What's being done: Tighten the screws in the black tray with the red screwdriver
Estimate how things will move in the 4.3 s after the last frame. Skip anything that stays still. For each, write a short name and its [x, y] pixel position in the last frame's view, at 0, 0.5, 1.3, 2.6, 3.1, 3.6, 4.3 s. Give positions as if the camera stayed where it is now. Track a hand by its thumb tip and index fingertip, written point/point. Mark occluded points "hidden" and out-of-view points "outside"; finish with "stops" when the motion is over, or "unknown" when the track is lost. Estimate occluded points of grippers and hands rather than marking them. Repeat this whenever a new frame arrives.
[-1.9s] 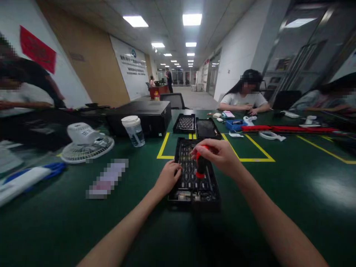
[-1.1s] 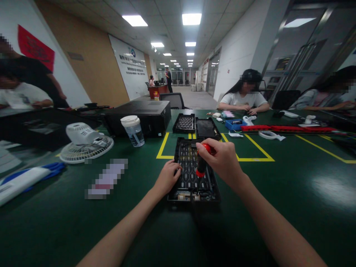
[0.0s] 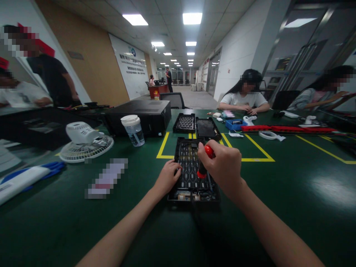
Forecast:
right hand: [202, 145]/[208, 155] [204, 145]/[211, 155] [204, 145]/[212, 154] [211, 146]/[209, 155] [212, 146]/[209, 153] [213, 147]/[206, 151] [214, 154]/[214, 151]

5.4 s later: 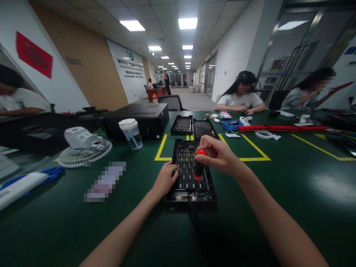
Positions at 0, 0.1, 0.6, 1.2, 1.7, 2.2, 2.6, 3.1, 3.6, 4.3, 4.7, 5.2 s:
red and black screwdriver: [199, 169] [198, 169] [198, 168] [198, 169] [199, 170] [197, 170] [195, 172] [191, 172] [195, 169] stops
right hand: [198, 157]/[206, 154] [197, 157]/[205, 155] [194, 155]/[206, 153] [192, 152]/[207, 154] [196, 149]/[208, 154] [195, 149]/[204, 156] [191, 151]/[200, 159] [184, 155]/[190, 153] [189, 154]/[192, 156] [199, 154]/[191, 155] [201, 158]/[191, 158] [200, 159]/[194, 154]

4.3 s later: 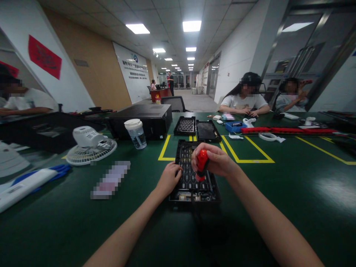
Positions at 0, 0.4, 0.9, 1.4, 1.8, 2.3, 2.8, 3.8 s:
right hand: [207, 154]/[199, 155] [209, 157]/[199, 158] [209, 159]/[202, 154] [210, 154]/[199, 156] [210, 158]/[200, 155] [208, 160]/[199, 156] [206, 160]/[199, 156] [200, 157]/[195, 151]

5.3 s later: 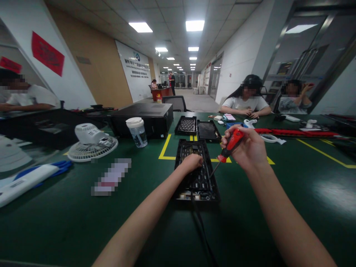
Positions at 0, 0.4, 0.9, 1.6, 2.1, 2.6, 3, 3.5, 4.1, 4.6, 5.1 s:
red and black screwdriver: [227, 151] [228, 150] [233, 152] [240, 158] [239, 159] [240, 165] [238, 170] [237, 166] [202, 155] [180, 162] [179, 164]
small black screw: hidden hidden [197, 171] [196, 181] [197, 182] [198, 182] [199, 184] [196, 180] hidden hidden hidden
left hand: [200, 166]/[201, 165] [198, 164]/[199, 164] [194, 173]/[198, 172] [197, 182]/[197, 178] [197, 182]/[198, 179] [197, 182]/[195, 181] [199, 184]/[196, 184] [186, 170]/[188, 170] [174, 170]/[171, 164] [175, 171]/[172, 170] [174, 170]/[173, 169]
right hand: [241, 128]/[234, 130] [241, 129]/[237, 131] [256, 124]/[256, 134] [276, 125]/[276, 146] [274, 126]/[273, 148] [281, 133]/[279, 159] [283, 146]/[281, 173] [285, 137]/[275, 160] [214, 132]/[209, 139] [183, 141]/[179, 146] [181, 143]/[177, 148]

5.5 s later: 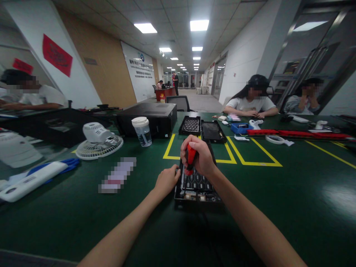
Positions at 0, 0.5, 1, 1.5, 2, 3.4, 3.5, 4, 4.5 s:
right hand: [190, 144]/[186, 149] [186, 148]/[183, 153] [186, 149]/[182, 155] [188, 149]/[184, 155] [188, 149]/[184, 155] [188, 155]/[177, 153] [190, 156]/[178, 154] [196, 150]/[187, 147] [191, 149]/[187, 146]

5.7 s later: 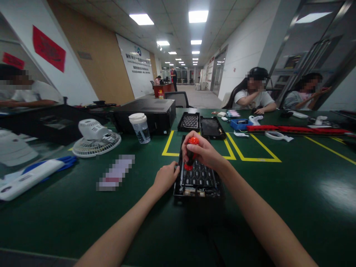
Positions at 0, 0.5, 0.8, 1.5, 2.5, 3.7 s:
right hand: [188, 147]/[188, 144] [203, 146]/[195, 145] [203, 149]/[196, 147] [199, 153]/[198, 149] [189, 153]/[198, 148] [194, 138]/[182, 140]

